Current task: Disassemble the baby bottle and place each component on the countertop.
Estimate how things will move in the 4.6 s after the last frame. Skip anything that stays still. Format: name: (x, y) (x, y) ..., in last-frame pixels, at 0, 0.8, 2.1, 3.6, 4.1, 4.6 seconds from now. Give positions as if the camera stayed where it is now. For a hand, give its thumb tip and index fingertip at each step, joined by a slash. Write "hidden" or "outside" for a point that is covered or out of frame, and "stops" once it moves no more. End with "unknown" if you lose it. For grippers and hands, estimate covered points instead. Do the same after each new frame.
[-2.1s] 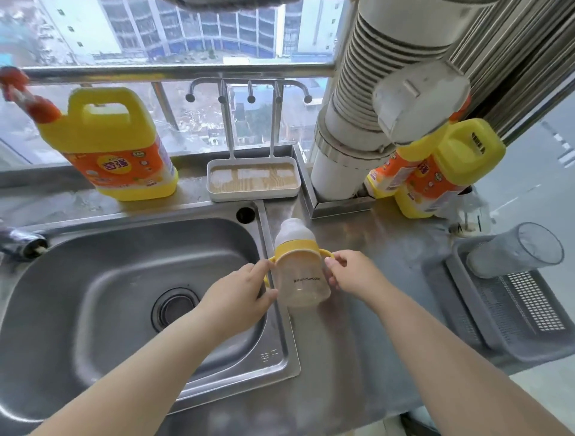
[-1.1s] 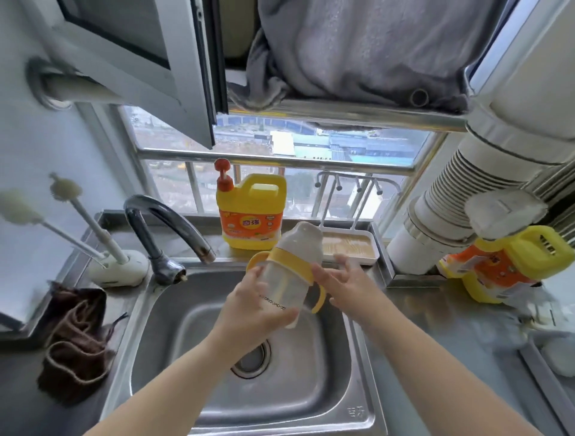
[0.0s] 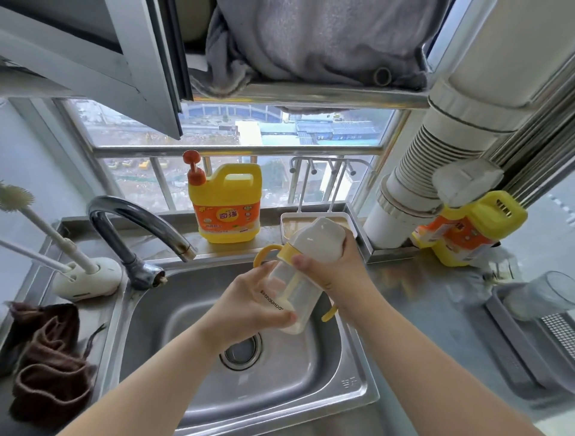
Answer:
clear baby bottle body: (291, 299) (296, 275) (353, 258) stops
white bottle cap: (321, 240) (317, 213) (402, 235) (381, 264) (355, 301) (359, 299)
bottle collar with yellow handles: (303, 264) (307, 238) (381, 240) (326, 286) (314, 291) (322, 298)
yellowish bottle nipple: hidden hidden hidden (340, 278) (323, 286) (335, 291)
translucent bottle straw: (289, 288) hidden hidden (312, 313) (301, 315) (310, 324)
left hand: (296, 317)/(298, 271) (308, 296)/(300, 245) (362, 245)/(345, 236) (309, 265)/(305, 283) (300, 282)/(292, 304) (318, 277)/(299, 302)
right hand: (290, 257)/(320, 225) (335, 241)/(334, 216) (386, 258)/(394, 225) (371, 268)/(371, 247) (349, 307)/(362, 282) (327, 310)/(318, 265)

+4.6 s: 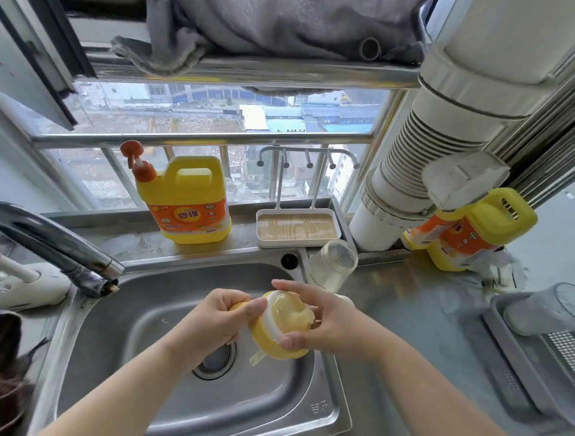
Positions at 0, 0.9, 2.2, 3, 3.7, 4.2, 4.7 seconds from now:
bottle collar with yellow handles: (273, 326) (225, 332) (250, 338) (218, 333) (256, 335) (325, 354) (345, 345)
yellowish bottle nipple: (292, 316) (233, 335) (265, 347) (231, 332) (278, 348) (391, 374) (407, 349)
translucent bottle straw: (257, 358) hidden hidden hidden hidden (345, 366) (366, 350)
left hand: (271, 299)/(252, 326) (232, 323)/(229, 320) (256, 359)/(264, 328) (228, 344)/(239, 331) (268, 342)/(269, 329) (316, 344)/(323, 362) (343, 354)/(337, 351)
right hand: (278, 342)/(276, 282) (228, 333)/(234, 298) (238, 369)/(251, 308) (225, 345)/(227, 288) (272, 349)/(271, 323) (372, 373)/(379, 373) (388, 353)/(386, 327)

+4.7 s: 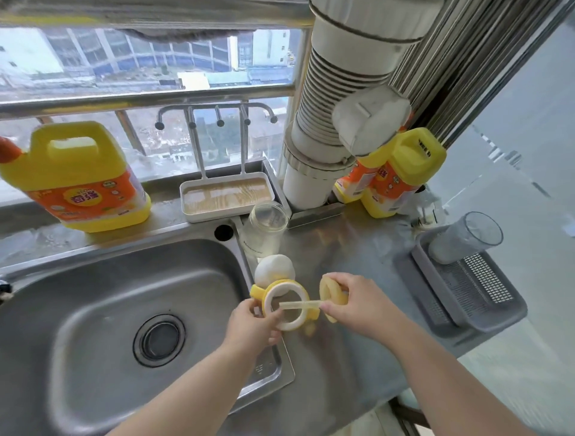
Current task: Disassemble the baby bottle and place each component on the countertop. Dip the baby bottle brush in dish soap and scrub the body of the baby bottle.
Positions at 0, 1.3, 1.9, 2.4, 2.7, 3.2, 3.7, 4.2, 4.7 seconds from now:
bottle collar with yellow handles: (285, 304) (303, 290) stops
yellowish bottle nipple: (332, 297) (289, 349) (323, 352) (293, 344) stops
translucent bottle straw: (299, 305) hidden (302, 328) (278, 326) hidden hidden hidden hidden hidden
left hand: (281, 313)/(276, 311) (287, 340)/(282, 348) (293, 329)/(293, 335) (251, 321)/(262, 320) (166, 314)/(172, 306) outside outside outside outside
right hand: (319, 303)/(318, 280) (282, 353)/(279, 344) (308, 350)/(327, 344) (288, 350)/(297, 339) (225, 307)/(229, 289) outside outside outside outside

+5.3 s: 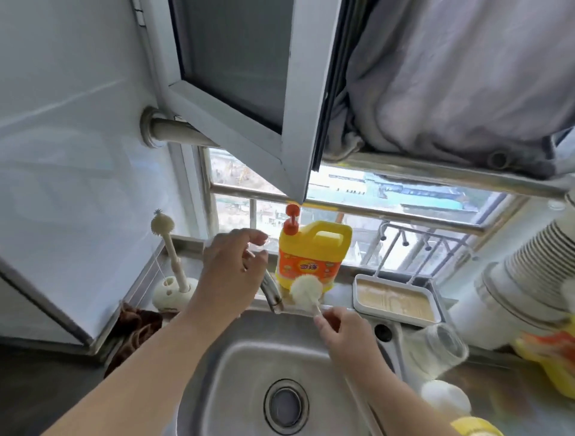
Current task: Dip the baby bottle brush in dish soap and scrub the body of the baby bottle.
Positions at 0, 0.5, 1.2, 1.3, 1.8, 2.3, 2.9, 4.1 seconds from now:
clear baby bottle body: (433, 352) (433, 352) (433, 352) (433, 352) (433, 352) (433, 352) (431, 352) (367, 354)
long-handled white bottle brush: (334, 346) (329, 305) (375, 320) (389, 323) (421, 318) (512, 397) outside (434, 356)
yellow dish soap jug with red pump: (311, 257) (315, 254) (321, 266) (333, 271) (345, 271) (346, 264) stops
left hand: (262, 248)/(269, 239) (295, 227)/(291, 202) (329, 232)/(324, 223) (339, 235)/(334, 227) (359, 231)/(359, 233) (416, 286)/(412, 272) (451, 379)/(427, 332) (382, 388)/(379, 319)
right hand: (314, 316)/(315, 323) (310, 266)/(309, 271) (354, 292)/(352, 295) (368, 294)/(367, 296) (393, 283)/(384, 285) (478, 346)/(464, 350) outside (405, 342)/(402, 341)

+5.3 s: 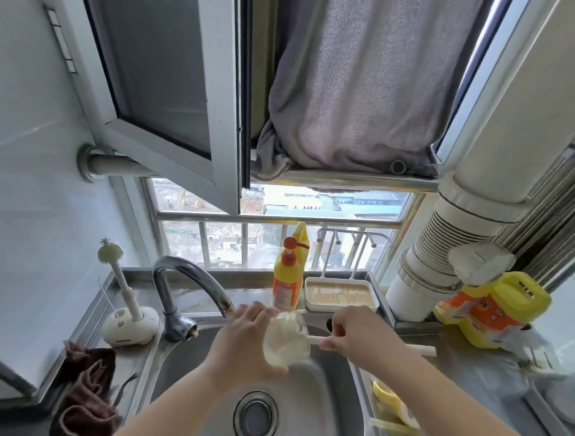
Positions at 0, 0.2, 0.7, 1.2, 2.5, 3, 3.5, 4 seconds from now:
clear baby bottle body: (284, 339) (290, 343) (305, 342) (327, 333) (336, 313) (329, 314) (330, 312) (324, 297)
long-handled white bottle brush: (346, 343) (346, 343) (362, 351) (384, 346) (388, 313) (377, 322) (389, 319) (387, 315)
left hand: (291, 364)/(283, 302) (294, 368)/(289, 307) (313, 364)/(306, 303) (325, 376)/(319, 309) (332, 335)/(342, 276) (328, 332)/(333, 274) (311, 356)/(320, 290) (317, 321)/(332, 263)
right hand: (315, 339)/(337, 340) (314, 341)/(335, 340) (329, 349)/(349, 350) (348, 341)/(370, 351) (360, 305)/(365, 305) (348, 312)/(360, 315) (359, 315)/(371, 322) (364, 305)/(377, 322)

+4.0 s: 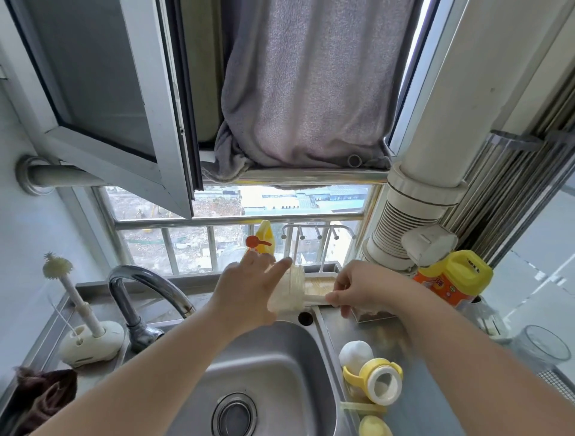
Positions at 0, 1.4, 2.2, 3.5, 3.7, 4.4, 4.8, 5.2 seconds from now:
clear baby bottle body: (283, 290) (291, 282) (288, 269) (301, 257) (292, 263) (279, 267) (284, 254) (268, 255)
long-handled white bottle brush: (341, 301) (330, 291) (354, 267) (340, 268) (337, 273) (342, 272) (338, 262) (334, 264)
left hand: (278, 315)/(289, 257) (288, 305)/(298, 246) (276, 312)/(286, 246) (300, 287)/(294, 229) (289, 293)/(294, 225) (262, 307)/(273, 243) (264, 298)/(271, 234) (256, 301)/(267, 234)
right hand: (320, 294)/(334, 309) (307, 283)/(312, 289) (323, 264)/(334, 269) (317, 257)/(327, 266) (313, 266)/(322, 272) (316, 264)/(329, 269) (310, 259)/(324, 264) (313, 261)/(329, 267)

